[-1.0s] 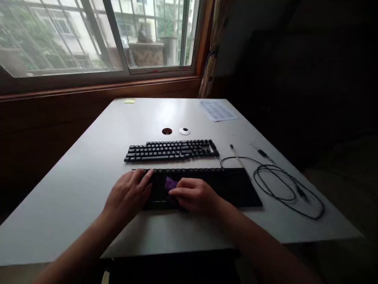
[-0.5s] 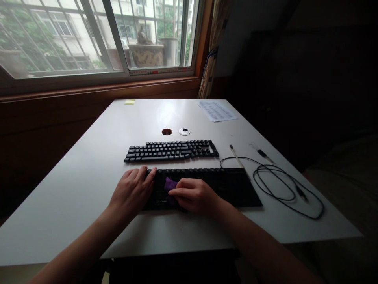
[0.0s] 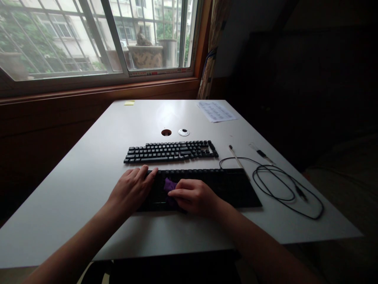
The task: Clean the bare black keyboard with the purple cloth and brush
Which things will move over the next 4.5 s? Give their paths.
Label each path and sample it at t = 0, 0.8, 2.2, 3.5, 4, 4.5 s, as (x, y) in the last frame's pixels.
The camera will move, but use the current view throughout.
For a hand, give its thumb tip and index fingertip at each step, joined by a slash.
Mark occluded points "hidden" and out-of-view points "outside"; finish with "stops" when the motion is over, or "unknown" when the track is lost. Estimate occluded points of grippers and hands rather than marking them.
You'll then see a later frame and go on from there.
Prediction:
black keycap: (147, 144) (147, 144) (144, 144) (171, 178) (170, 177) (168, 175)
left hand: (147, 181)/(156, 169) (145, 149)/(145, 144) (144, 143)/(144, 143) (169, 181)/(170, 178) (169, 181)/(170, 178) (168, 179)/(168, 174)
right hand: (176, 198)/(170, 197) (177, 198)/(170, 196) (177, 198)/(171, 196) (181, 187)/(171, 176) (182, 186)/(172, 177) (176, 193)/(174, 191)

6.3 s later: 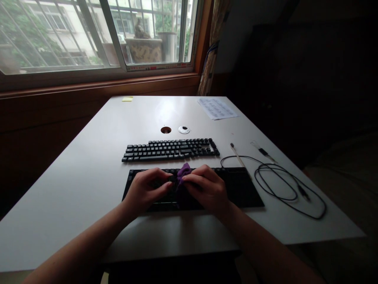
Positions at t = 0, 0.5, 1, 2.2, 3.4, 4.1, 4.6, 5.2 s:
left hand: (172, 184)/(170, 182) (174, 187)/(173, 186) (167, 180)/(167, 176) (173, 186)/(170, 177) (174, 182)/(176, 178) (176, 192)/(180, 188) (176, 188)/(176, 182) (174, 187)/(174, 181)
right hand: (188, 183)/(182, 179) (184, 188)/(176, 182) (185, 187)/(179, 181) (183, 188)/(175, 181) (185, 187)/(180, 180) (184, 182)/(183, 183) (185, 184)/(183, 181) (191, 175)/(187, 173)

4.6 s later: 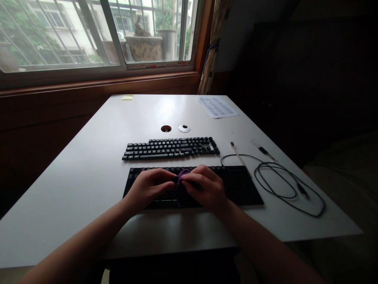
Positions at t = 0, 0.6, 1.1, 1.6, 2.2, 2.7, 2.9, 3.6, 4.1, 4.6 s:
purple cloth: (183, 177) (184, 181) (182, 182) (183, 182) (183, 185) stops
black keycap: (175, 180) (176, 179) (167, 174) (155, 164) (151, 174) stops
left hand: (176, 186)/(176, 180) (174, 185)/(174, 179) (168, 179)/(166, 173) (155, 167)/(153, 161) (151, 176)/(151, 175) stops
right hand: (185, 182)/(183, 179) (191, 173)/(187, 171) (190, 173)/(186, 173) (190, 173)/(186, 173) (190, 175)/(185, 175) (188, 176)/(183, 176) (188, 176)/(183, 176) (187, 177)/(183, 177) stops

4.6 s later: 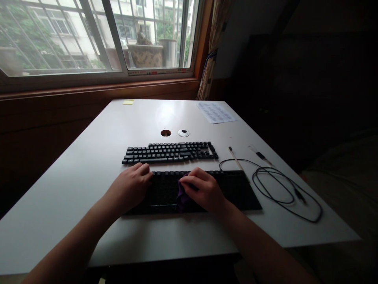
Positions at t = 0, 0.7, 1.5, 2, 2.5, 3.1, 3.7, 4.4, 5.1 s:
black keycap: (150, 144) (150, 144) (150, 144) (150, 144) (150, 144) (150, 144) (150, 144) (148, 144) (170, 175)
left hand: (148, 181)/(152, 181) (148, 183)/(151, 181) (151, 188)/(154, 184) (148, 190)/(155, 181) (151, 186)/(154, 185) (146, 152)/(147, 150) (148, 147)/(150, 145) (148, 143)/(147, 144) (168, 177)/(168, 174)

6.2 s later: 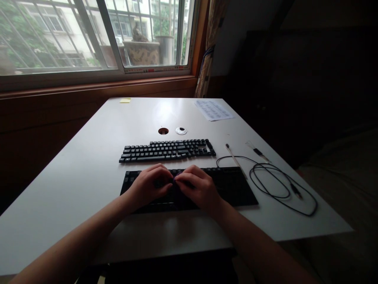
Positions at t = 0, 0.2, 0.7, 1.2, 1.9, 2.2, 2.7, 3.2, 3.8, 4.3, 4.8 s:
purple cloth: (177, 189) (176, 188) (176, 183) (177, 183) (177, 182) (177, 184) (178, 187) (179, 183) stops
left hand: (169, 184)/(172, 181) (169, 183)/(171, 181) (169, 182)/(170, 179) (170, 183)/(171, 180) (169, 186)/(173, 184) (169, 181)/(170, 178) (167, 179)/(167, 175) (174, 183)/(173, 180) (173, 183)/(173, 177) (172, 185)/(172, 171) (172, 185)/(172, 167)

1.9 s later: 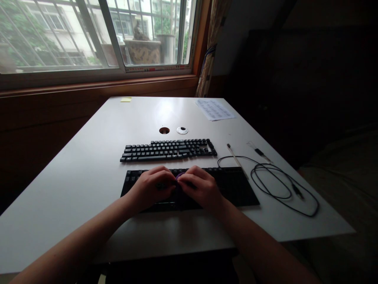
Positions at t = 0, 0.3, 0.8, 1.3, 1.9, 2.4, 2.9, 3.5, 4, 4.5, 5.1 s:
black keycap: (173, 179) (173, 178) (169, 175) (176, 179) (176, 179) (174, 180) (176, 181) (176, 184) (154, 164) (153, 177) (155, 178)
left hand: (171, 186)/(174, 184) (171, 181)/(172, 178) (169, 178)/(169, 175) (175, 183)/(175, 180) (174, 183)/(174, 177) (173, 184)/(173, 170) (173, 185)/(173, 166) (175, 188)/(177, 181) (154, 168)/(155, 161) (152, 178)/(154, 175) (156, 179)/(156, 176)

